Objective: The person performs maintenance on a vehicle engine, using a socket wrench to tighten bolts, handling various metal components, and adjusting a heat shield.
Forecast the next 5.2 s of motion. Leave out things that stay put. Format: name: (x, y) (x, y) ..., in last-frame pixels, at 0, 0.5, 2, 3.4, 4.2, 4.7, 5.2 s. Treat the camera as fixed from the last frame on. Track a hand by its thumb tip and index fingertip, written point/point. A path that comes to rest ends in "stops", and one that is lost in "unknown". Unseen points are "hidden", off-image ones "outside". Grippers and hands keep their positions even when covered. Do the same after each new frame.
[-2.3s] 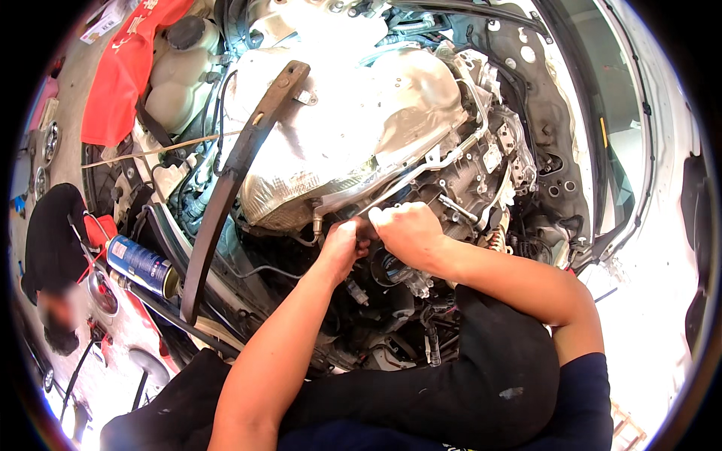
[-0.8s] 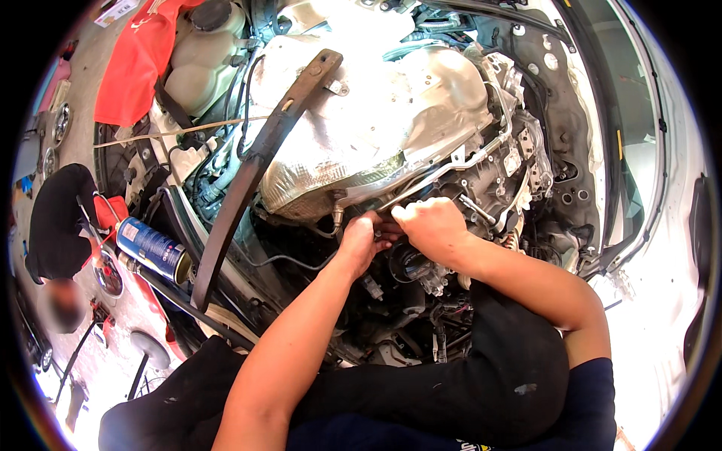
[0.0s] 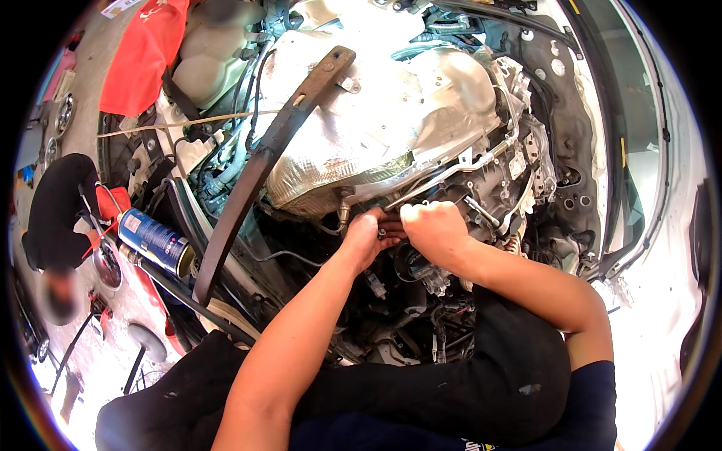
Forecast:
left hand: (383, 210)/(402, 216) (386, 213)/(402, 215) (440, 170)/(413, 166) (449, 174)/(436, 184) (394, 185)/(364, 186) (399, 169)/(371, 175) (393, 177)/(364, 184)
right hand: (413, 225)/(417, 220) (415, 223)/(418, 218) (480, 153)/(477, 154) (474, 158)/(472, 156) (441, 69)/(443, 41) (433, 51)/(441, 23) (452, 57)/(455, 31)

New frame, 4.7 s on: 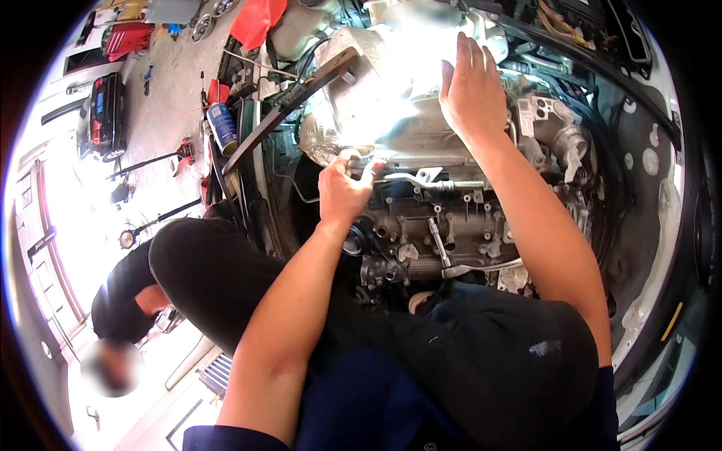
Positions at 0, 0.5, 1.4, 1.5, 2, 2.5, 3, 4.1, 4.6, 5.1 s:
left hand: (382, 166)/(359, 159) (378, 170)/(353, 164) (380, 168)/(358, 161) (381, 170)/(358, 162) (380, 171)/(358, 169) (355, 166)/(360, 165) (343, 163)/(344, 163) (492, 89)/(479, 89) (493, 87)/(479, 90) (494, 82)/(479, 90)
right hand: (446, 70)/(466, 43) (452, 77)/(463, 50) (474, 208)/(494, 188) (475, 207)/(494, 189) (480, 210)/(490, 199) (434, 106)/(444, 84) (497, 112)/(496, 103) (521, 197)/(548, 176) (503, 185)/(542, 150) (504, 183)/(533, 158)

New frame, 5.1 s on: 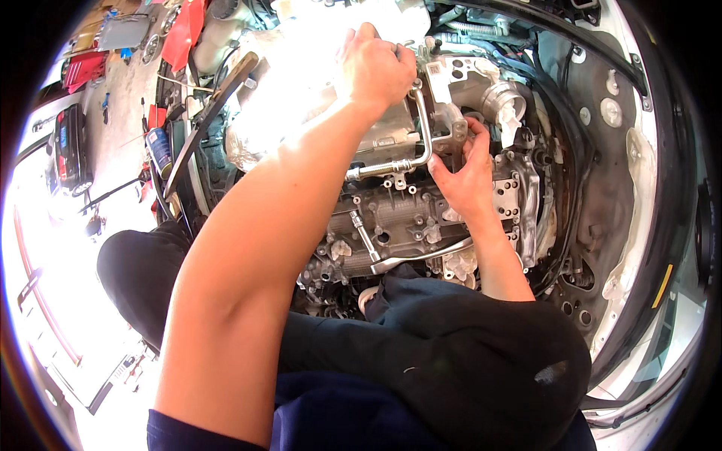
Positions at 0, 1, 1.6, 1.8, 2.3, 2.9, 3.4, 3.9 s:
work lamp with metal housing and long dark arm: (220, 96) (242, 97) (205, 68) (216, 78) (201, 77) stops
left hand: (402, 48)/(390, 60) (217, 138)/(198, 124) (174, 117)/(160, 110) (190, 117)/(174, 112) (270, 182)/(266, 157) (293, 177)/(287, 168) (290, 173)/(282, 170) (294, 174)/(280, 174)
right hand: (430, 155)/(462, 122) (350, 65)/(359, 37) (373, 73)/(389, 43) (370, 67)/(380, 46) (330, 91)/(321, 73) (287, 155)/(288, 141) (273, 131)/(282, 121) (259, 124)/(294, 115)

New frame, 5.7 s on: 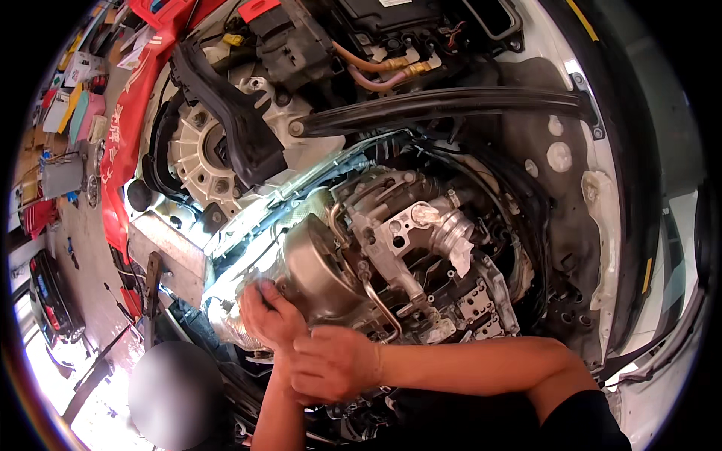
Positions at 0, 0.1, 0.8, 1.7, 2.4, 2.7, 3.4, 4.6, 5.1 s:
left hand: (266, 283)/(267, 286) (263, 284)/(263, 288) (316, 302)/(309, 309) (325, 359)/(318, 358) (337, 368)/(333, 364) (332, 343)/(328, 343) (299, 198)/(293, 216) (258, 203)/(245, 208) (220, 344)/(217, 340)
right hand: (282, 340)/(274, 325) (278, 350)/(275, 337) (313, 260)/(300, 231) (320, 260)/(326, 231) (335, 259)/(342, 230) (342, 254)/(336, 230) (420, 268)/(420, 250) (415, 182)/(418, 176) (471, 272)/(467, 263)

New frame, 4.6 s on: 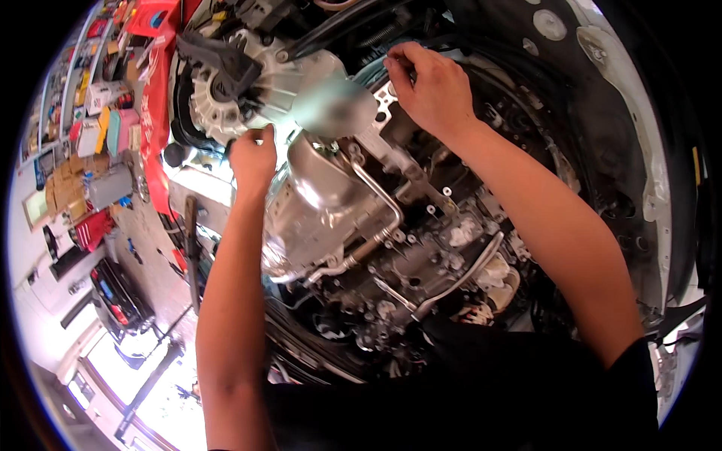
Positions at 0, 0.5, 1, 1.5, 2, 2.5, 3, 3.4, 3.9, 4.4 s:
left hand: (269, 125)/(263, 136) (250, 265)/(251, 266) (276, 198)/(274, 203) (270, 207)/(272, 210) (277, 206)/(277, 212) (275, 200)/(276, 204) (272, 191)/(270, 192) (268, 183)/(256, 181) (258, 234)/(248, 228) (255, 291)/(250, 286)
right hand: (391, 64)/(395, 60) (486, 154)/(480, 144) (477, 156)/(449, 139) (458, 171)/(455, 158) (472, 171)/(459, 158) (470, 156)/(469, 152) (462, 150)/(458, 137) (452, 143)/(449, 129) (463, 124)/(456, 106) (466, 125)/(462, 110)

